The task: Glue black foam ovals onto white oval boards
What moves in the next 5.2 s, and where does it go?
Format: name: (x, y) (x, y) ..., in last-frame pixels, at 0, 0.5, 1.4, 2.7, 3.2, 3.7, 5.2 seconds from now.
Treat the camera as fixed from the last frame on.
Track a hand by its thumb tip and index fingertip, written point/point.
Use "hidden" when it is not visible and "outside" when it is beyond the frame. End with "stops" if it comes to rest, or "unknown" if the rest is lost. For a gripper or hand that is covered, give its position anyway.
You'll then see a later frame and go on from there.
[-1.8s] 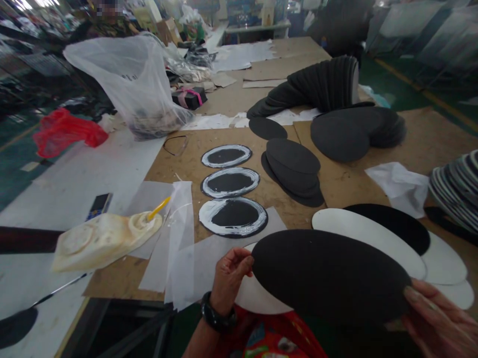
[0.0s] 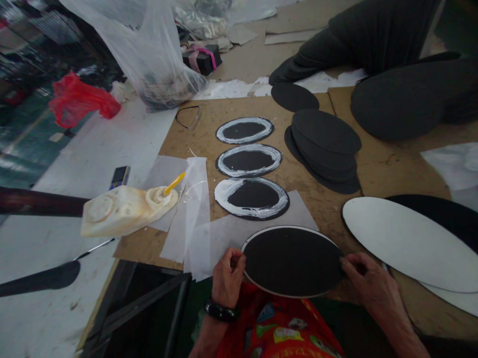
left hand: (246, 256)/(246, 257) (248, 254)/(244, 253) (246, 256)/(241, 252) (246, 255)/(243, 252) (246, 254)/(246, 255) (296, 263)/(303, 240) (264, 279)/(250, 249)
right hand: (343, 260)/(347, 266) (346, 257)/(347, 264) (343, 258)/(345, 263) (346, 256)/(346, 262) (352, 260)/(353, 261) (304, 262)/(292, 239) (304, 259)/(305, 239)

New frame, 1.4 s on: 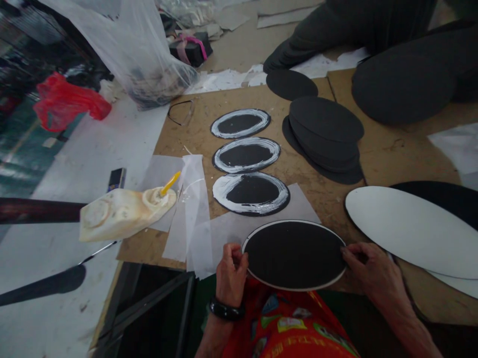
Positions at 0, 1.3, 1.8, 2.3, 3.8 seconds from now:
left hand: (246, 254)/(242, 250) (247, 253)/(243, 250) (247, 252)/(247, 253) (297, 258)/(304, 235) (266, 275)/(250, 247)
right hand: (345, 251)/(347, 255) (348, 248)/(349, 254) (355, 252)/(355, 253) (306, 257)/(292, 234) (305, 253)/(306, 233)

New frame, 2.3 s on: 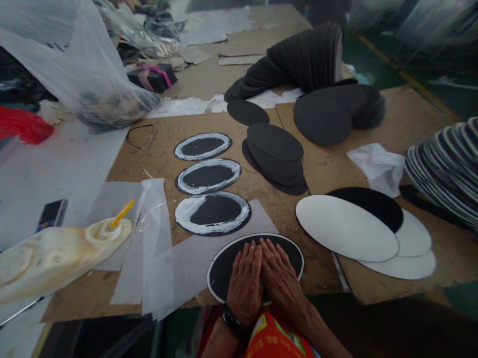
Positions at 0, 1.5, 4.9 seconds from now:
white oval board: (347, 228) (347, 228) (337, 229)
left hand: (257, 274)/(260, 249) (229, 300)/(210, 272) (197, 264)/(195, 274)
right hand: (266, 270)/(253, 250) (265, 267)/(264, 247) (325, 250)/(311, 241)

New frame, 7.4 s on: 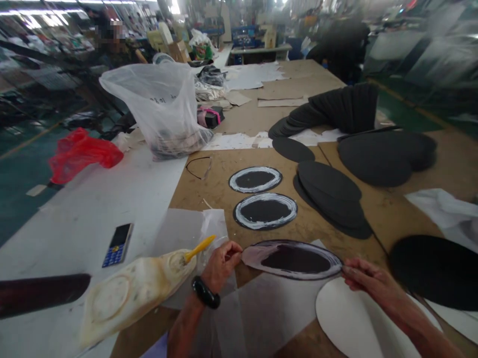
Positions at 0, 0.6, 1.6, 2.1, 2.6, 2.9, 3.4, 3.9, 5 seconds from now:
black foam oval: (292, 260) (387, 334) (358, 325) (376, 328) (367, 320) (367, 317) (371, 315) (367, 316) (361, 313)
left hand: (242, 254)/(242, 256) (331, 335)/(338, 335) (310, 335)/(316, 335) (325, 338)/(327, 340) (321, 328)/(326, 330) (319, 325)/(325, 325) (319, 321)/(325, 321) (318, 319)/(324, 319) (317, 316)/(319, 313)
right hand: (342, 266)/(340, 266) (453, 332)/(448, 328) (417, 327)/(415, 323) unknown

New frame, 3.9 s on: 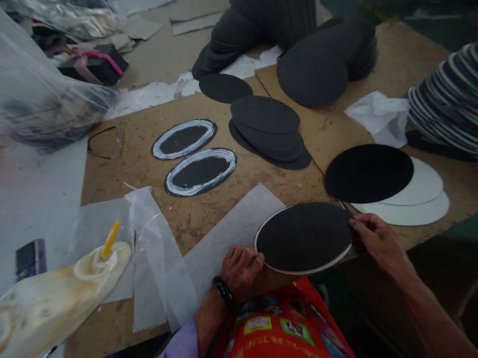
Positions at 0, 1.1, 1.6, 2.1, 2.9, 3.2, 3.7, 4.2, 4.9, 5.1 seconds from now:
black foam oval: (304, 238) (297, 238) (294, 239) (298, 236) (304, 239) (306, 238) (297, 238) (299, 237) (304, 239) (309, 238)
right hand: (350, 221)/(351, 221) (352, 223)/(347, 223) (352, 221)/(348, 222) (352, 222)/(348, 221) (349, 223)/(346, 224) (347, 223)/(345, 223) (350, 222)/(346, 222) (352, 233)/(341, 223) (321, 240)/(331, 215) (318, 240)/(317, 217)

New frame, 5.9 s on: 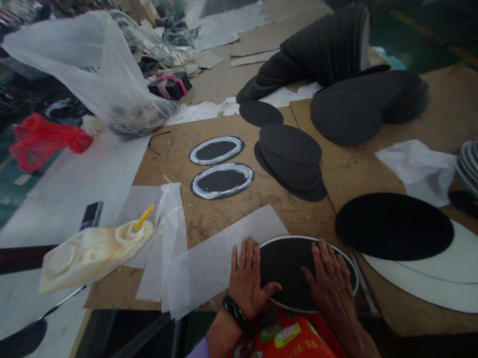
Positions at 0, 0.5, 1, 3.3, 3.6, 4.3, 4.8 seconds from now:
left hand: (282, 292)/(259, 246) (251, 310)/(242, 274) (247, 289)/(250, 278) (239, 265)/(245, 245) (240, 296)/(246, 267) outside outside/(254, 349)
right hand: (308, 269)/(314, 246) (353, 331)/(344, 302) (359, 317)/(349, 293) unknown

